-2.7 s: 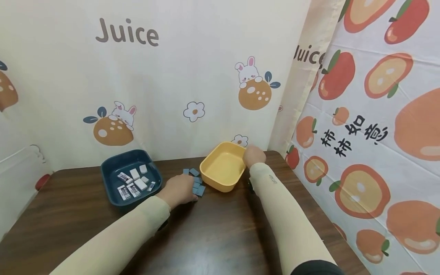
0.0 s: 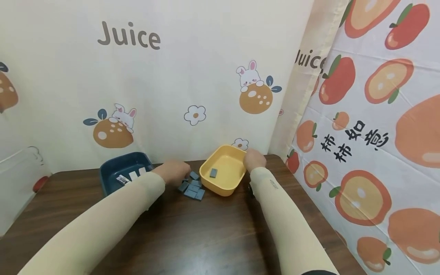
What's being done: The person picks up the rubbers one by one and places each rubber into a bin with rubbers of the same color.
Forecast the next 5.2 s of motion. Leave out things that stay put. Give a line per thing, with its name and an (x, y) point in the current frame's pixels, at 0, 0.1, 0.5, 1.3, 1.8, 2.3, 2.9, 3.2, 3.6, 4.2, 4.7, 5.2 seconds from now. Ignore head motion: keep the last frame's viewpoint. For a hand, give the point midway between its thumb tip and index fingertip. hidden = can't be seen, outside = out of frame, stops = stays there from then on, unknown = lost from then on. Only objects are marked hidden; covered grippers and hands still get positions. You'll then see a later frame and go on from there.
gray-blue rubber: (183, 186) (183, 186) (185, 187) (197, 163) (220, 167) (221, 172) (222, 176) stops
gray-blue rubber: (190, 193) (190, 193) (190, 193) (190, 193) (190, 193) (190, 193) (190, 193) (190, 193) (190, 193) (193, 195) (192, 194) (213, 172)
left hand: (183, 182) (183, 186) (183, 188) (195, 169) (218, 172) (218, 178) (222, 179) (216, 173) (197, 180) (191, 197) (188, 196) (214, 176)

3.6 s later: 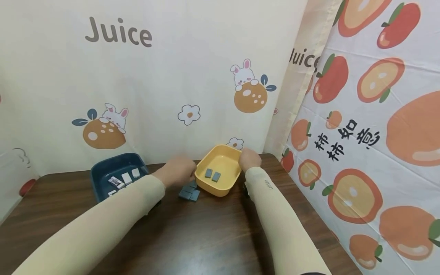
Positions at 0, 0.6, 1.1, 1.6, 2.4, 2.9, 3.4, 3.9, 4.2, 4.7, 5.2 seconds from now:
gray-blue rubber: (185, 194) (188, 196) (187, 195) (208, 172) (226, 179) stops
gray-blue rubber: (179, 178) (179, 178) (179, 178) (179, 178) (179, 178) (179, 178) (179, 178) (185, 169) (189, 164) (195, 156) hidden
left hand: (192, 181) (186, 198) (183, 197) (209, 176) (225, 185) (222, 175) (182, 173) (182, 181) (181, 179) (192, 163) (211, 179)

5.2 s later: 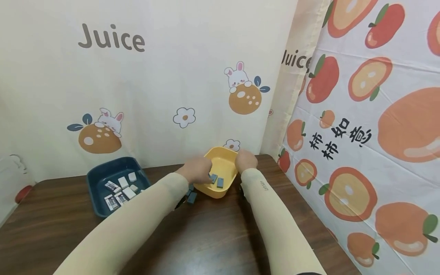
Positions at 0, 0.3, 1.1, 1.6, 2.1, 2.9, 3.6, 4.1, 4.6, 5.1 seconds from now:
gray-blue rubber: (184, 192) (184, 192) (184, 192) (184, 192) (184, 192) (186, 190) (202, 174) (214, 163) (222, 168) (221, 170)
left hand: (207, 180) (208, 181) (215, 168) (207, 166) (187, 178) (183, 191) (181, 176) (212, 169) (219, 172) (213, 171)

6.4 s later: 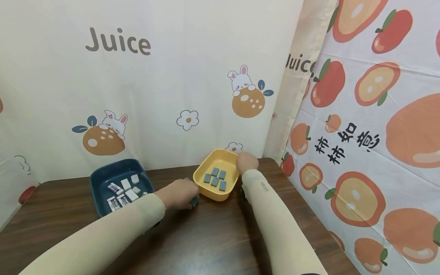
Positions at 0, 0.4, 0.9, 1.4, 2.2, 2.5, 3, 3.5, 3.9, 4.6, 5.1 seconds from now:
gray-blue rubber: (195, 201) (193, 202) (207, 176) hidden hidden hidden (215, 176) stops
gray-blue rubber: (190, 190) (190, 190) (190, 190) (190, 190) (190, 190) (190, 190) (190, 190) (190, 190) (190, 190) (192, 176) (192, 167)
left hand: (191, 207) (189, 207) (204, 183) (206, 186) (214, 184) (211, 179) (212, 178) (183, 173) (189, 191) (186, 193) (191, 174)

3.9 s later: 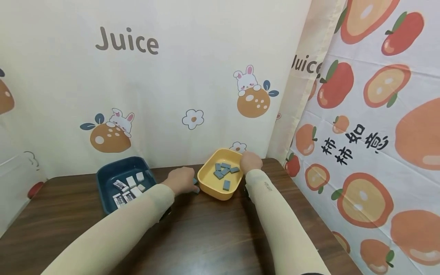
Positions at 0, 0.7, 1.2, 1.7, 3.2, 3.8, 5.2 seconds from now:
gray-blue rubber: (195, 189) (196, 176) (197, 166) (217, 174) (210, 180) (210, 180) hidden
gray-blue rubber: (195, 181) (195, 181) (195, 181) hidden hidden hidden (219, 184)
left hand: (194, 190) (191, 191) (196, 173) (213, 180) (192, 181) (190, 171) (215, 187)

